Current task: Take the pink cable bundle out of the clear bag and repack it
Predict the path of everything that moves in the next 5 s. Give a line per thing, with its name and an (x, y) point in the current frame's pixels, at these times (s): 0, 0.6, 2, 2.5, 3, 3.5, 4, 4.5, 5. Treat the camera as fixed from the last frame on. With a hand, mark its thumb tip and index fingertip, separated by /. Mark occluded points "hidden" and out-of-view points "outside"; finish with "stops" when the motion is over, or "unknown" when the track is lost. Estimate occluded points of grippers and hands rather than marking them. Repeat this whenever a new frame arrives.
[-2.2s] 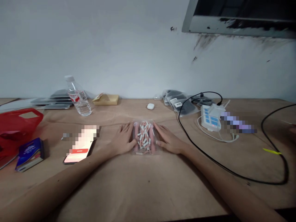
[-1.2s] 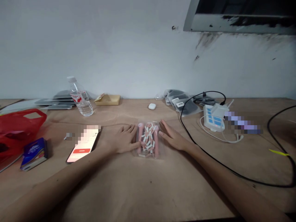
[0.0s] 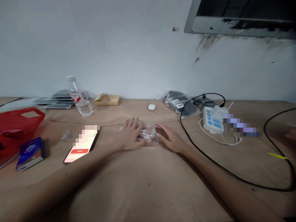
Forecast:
pink and white cable bundle: (145, 134) (144, 136) (145, 136) (146, 136) (148, 135) (147, 135) (147, 134) (151, 134) (149, 134)
left hand: (148, 141)/(144, 124) (150, 146)/(144, 129) (150, 146)/(144, 128) (150, 147)/(144, 127) (148, 147)/(144, 127) (146, 146)/(143, 126) (145, 144)/(142, 125) (146, 146)/(144, 128) (147, 146)/(143, 126)
right hand: (157, 134)/(153, 125) (153, 139)/(149, 134) (155, 134)/(154, 133) (157, 137)/(158, 139) (161, 134)/(165, 138) (157, 136)/(153, 128) (159, 134)/(152, 130) (159, 140)/(154, 125) (155, 139)/(151, 127)

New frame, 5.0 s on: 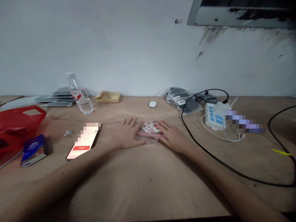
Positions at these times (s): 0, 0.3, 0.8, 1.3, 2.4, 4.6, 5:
pink and white cable bundle: (150, 131) (157, 129) (161, 126) (163, 127) (147, 134) (145, 127) (143, 127)
clear plastic bag: (141, 131) (139, 130) (134, 126) (128, 116) (135, 112) stops
left hand: (148, 143)/(144, 123) (146, 141)/(142, 121) (143, 134)/(140, 122) (131, 123)/(130, 123) (147, 144)/(147, 129) (146, 126)/(158, 129) (155, 132)/(153, 134)
right hand: (157, 136)/(152, 125) (162, 134)/(157, 124) (161, 130)/(159, 121) (166, 132)/(163, 123) (153, 128)/(148, 124) (147, 106)/(136, 116) (146, 106)/(133, 105)

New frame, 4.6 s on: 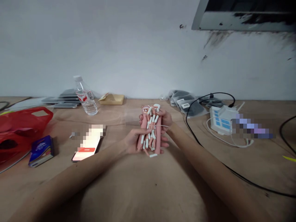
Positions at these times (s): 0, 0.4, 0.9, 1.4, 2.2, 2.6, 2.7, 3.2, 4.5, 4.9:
pink and white cable bundle: (151, 130) (148, 130) (148, 132) (148, 132) (154, 135) stops
clear plastic bag: (136, 115) (136, 115) (136, 115) (136, 115) (136, 115) (136, 115) (136, 115) (136, 115) (138, 119) (137, 123)
left hand: (152, 130)/(164, 133) (160, 136)/(158, 137) (159, 136)/(160, 138) (158, 136)/(160, 137) (153, 147)/(146, 130) (155, 148)/(148, 132) (154, 147)/(150, 132) (153, 145)/(154, 131) (137, 122)/(133, 119) (136, 122)/(132, 124)
right hand: (152, 110)/(141, 119) (152, 109)/(138, 108) (149, 104)/(133, 111) (150, 102)/(134, 110) (167, 133)/(158, 127) (160, 141)/(154, 128) (159, 144)/(155, 128) (158, 141)/(154, 126) (159, 146)/(152, 132) (161, 144)/(152, 130)

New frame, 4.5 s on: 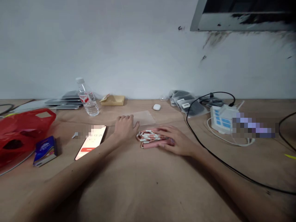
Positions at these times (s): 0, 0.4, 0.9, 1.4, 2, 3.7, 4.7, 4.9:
pink and white cable bundle: (154, 138) (154, 136) (161, 139) (167, 133) (168, 127) (157, 135) (154, 135) (153, 135)
clear plastic bag: (139, 119) (137, 123) (138, 124) (139, 126) (143, 131) (148, 135) stops
left hand: (138, 122)/(133, 120) (137, 122)/(133, 124) (140, 127)/(134, 118) (145, 136)/(139, 118) (146, 139)/(143, 119) (152, 145)/(149, 127) stops
right hand: (160, 145)/(153, 132) (162, 143)/(153, 130) (162, 150)/(157, 130) (167, 141)/(166, 128) (166, 133)/(167, 123) (165, 127)/(161, 117) (166, 143)/(160, 127) (164, 142)/(159, 127)

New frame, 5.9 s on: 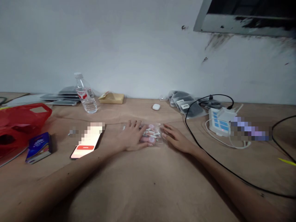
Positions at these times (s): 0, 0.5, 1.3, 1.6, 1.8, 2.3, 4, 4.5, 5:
left hand: (152, 145)/(149, 127) (152, 145)/(149, 126) (152, 145)/(149, 126) (152, 145)/(149, 126) (152, 145)/(149, 126) (152, 145)/(149, 127) (144, 136)/(141, 133) (140, 129)/(138, 121) (141, 132)/(140, 126)
right hand: (162, 135)/(159, 129) (157, 144)/(153, 128) (164, 133)/(160, 124) (163, 134)/(158, 129) (166, 137)/(161, 125) (166, 138)/(158, 129) (163, 131)/(161, 122) (158, 135)/(155, 122) (159, 132)/(155, 121)

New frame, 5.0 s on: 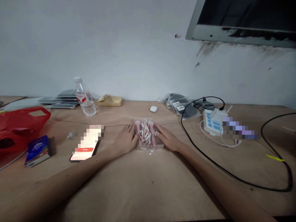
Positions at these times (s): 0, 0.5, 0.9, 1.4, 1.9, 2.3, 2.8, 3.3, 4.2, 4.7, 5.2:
pink and white cable bundle: (145, 134) (145, 134) (145, 134) (145, 134) (146, 134) (149, 141) (144, 134) (146, 137) (145, 138) (146, 136) (152, 135)
clear plastic bag: (147, 136) (147, 136) (147, 136) (147, 136) (148, 136) (149, 142) (142, 134) (144, 137) (143, 138) (142, 136) (143, 135)
left hand: (138, 134)/(137, 127) (138, 133)/(138, 128) (139, 135)/(137, 127) (138, 136)/(136, 128) (142, 140)/(137, 128) (144, 143)/(144, 134) (148, 139)/(140, 128) (150, 149)/(145, 132) (144, 149)/(143, 128) (146, 148)/(142, 126) (144, 147)/(140, 127)
right hand: (156, 133)/(152, 122) (157, 135)/(153, 123) (158, 137)/(154, 124) (157, 139)/(154, 125) (157, 138)/(153, 124) (159, 133)/(159, 121) (157, 134)/(155, 134) (160, 133)/(155, 130) (155, 143)/(152, 136) (160, 134)/(156, 134) (160, 141)/(155, 126)

